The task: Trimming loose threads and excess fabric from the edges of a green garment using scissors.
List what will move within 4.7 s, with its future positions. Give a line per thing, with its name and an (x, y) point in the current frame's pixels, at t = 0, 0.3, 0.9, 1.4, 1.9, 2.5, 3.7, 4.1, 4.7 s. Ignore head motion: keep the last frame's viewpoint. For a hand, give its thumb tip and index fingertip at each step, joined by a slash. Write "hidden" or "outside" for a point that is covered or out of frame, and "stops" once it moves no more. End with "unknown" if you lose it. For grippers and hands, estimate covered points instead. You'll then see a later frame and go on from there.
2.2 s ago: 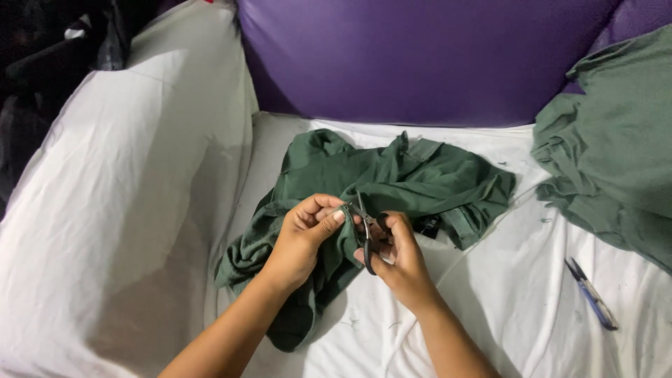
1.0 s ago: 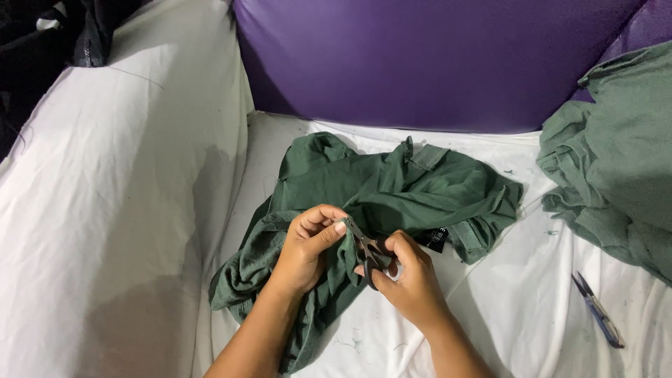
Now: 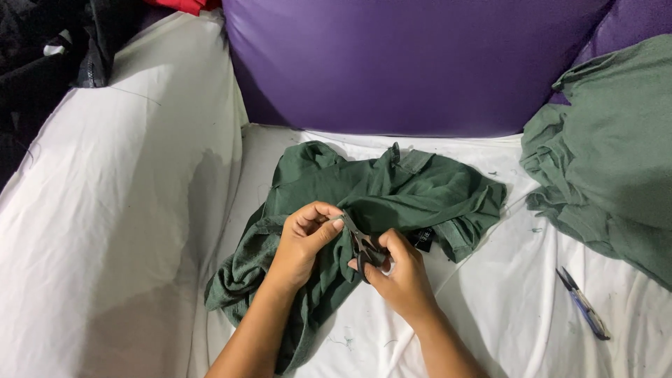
black-handled scissors: (360, 244) (368, 240) (363, 244) (361, 243) (362, 246) (365, 243) (431, 193) (430, 193) (420, 202)
left hand: (341, 221)/(343, 221) (348, 217)/(348, 215) (343, 222)/(344, 220) (343, 222)/(344, 221) (343, 222)/(343, 221) (341, 217)/(343, 215) (347, 207)/(353, 215) stops
right hand: (363, 265)/(382, 259) (368, 256)/(385, 258) (358, 266)/(379, 261) (357, 267)/(383, 259) (354, 268)/(378, 261) (369, 257)/(374, 255) (391, 212)/(407, 201) (394, 212)/(408, 202) (385, 215)/(404, 203)

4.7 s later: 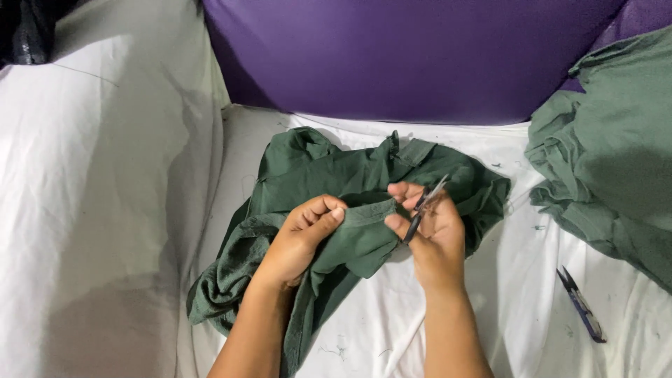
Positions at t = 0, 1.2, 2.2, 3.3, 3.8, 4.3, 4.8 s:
black-handled scissors: (424, 206) (427, 205) (451, 216) (380, 237) (464, 214) (439, 215) (373, 238)
left hand: (340, 211)/(349, 216) (343, 219)/(353, 231) (341, 223)/(349, 234) (355, 235)/(363, 237) (325, 225)/(334, 233) (333, 221)/(344, 226) (344, 223)/(350, 230)
right hand: (384, 219)/(406, 205) (393, 213)/(417, 204) (408, 220)/(430, 215) (353, 253)/(382, 228) (420, 221)/(447, 209) (406, 216)/(438, 208) (353, 236)/(376, 228)

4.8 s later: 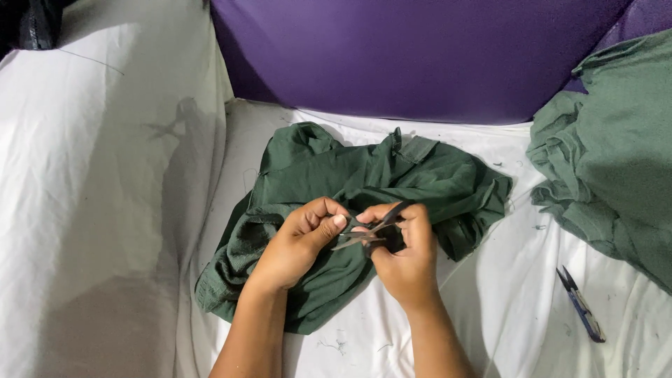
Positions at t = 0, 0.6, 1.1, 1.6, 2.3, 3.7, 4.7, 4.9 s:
black-handled scissors: (375, 230) (394, 234) (510, 232) (458, 244) (443, 234) (471, 211) (466, 204) (436, 207)
left hand: (346, 215)/(352, 221) (345, 223)/(354, 226) (337, 217)/(345, 216) (340, 226)/(350, 213) (338, 228)/(350, 211) (330, 231)/(336, 230) (317, 211)/(324, 230) (319, 209)/(330, 223)
right hand: (355, 228)/(378, 219) (358, 234)/(392, 222) (456, 240)/(471, 217) (399, 229)/(435, 221) (389, 227)/(425, 219) (427, 210)/(459, 201) (431, 198)/(463, 196) (412, 201)/(446, 201)

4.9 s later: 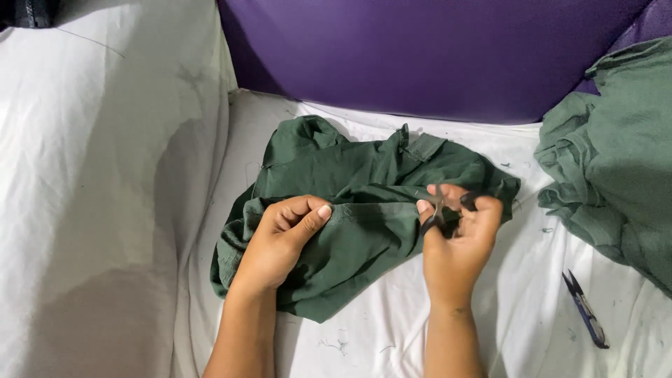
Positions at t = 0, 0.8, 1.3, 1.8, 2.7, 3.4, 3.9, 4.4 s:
black-handled scissors: (445, 208) (461, 232) (438, 233) (485, 214) (495, 208) (470, 197) (388, 230) (363, 222)
left hand: (323, 206)/(334, 221) (335, 210)/(344, 224) (344, 217)/(353, 229) (317, 221)/(327, 208) (311, 216)/(317, 209) (313, 229)/(327, 188) (315, 214)/(315, 195) (319, 217)/(314, 206)
right hand: (420, 201)/(456, 202) (408, 217)/(446, 218) (388, 226)/(426, 216) (440, 209)/(472, 204) (450, 205)/(475, 200) (432, 202)/(466, 172) (367, 258)/(398, 220) (351, 259)/(383, 235)

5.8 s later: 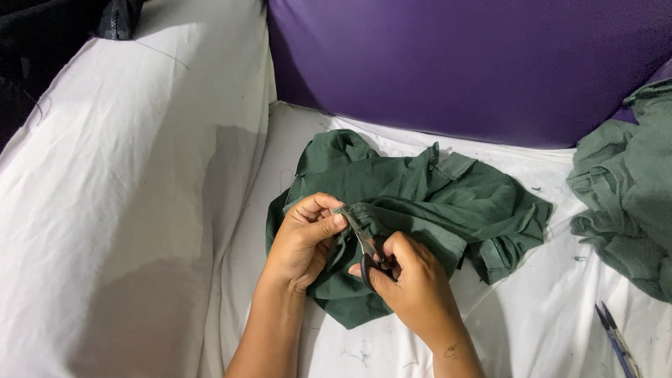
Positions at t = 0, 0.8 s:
black-handled scissors: (366, 246) (377, 229)
left hand: (345, 218)/(340, 209) (348, 209)/(325, 209)
right hand: (359, 270)/(393, 269) (370, 256)/(406, 250)

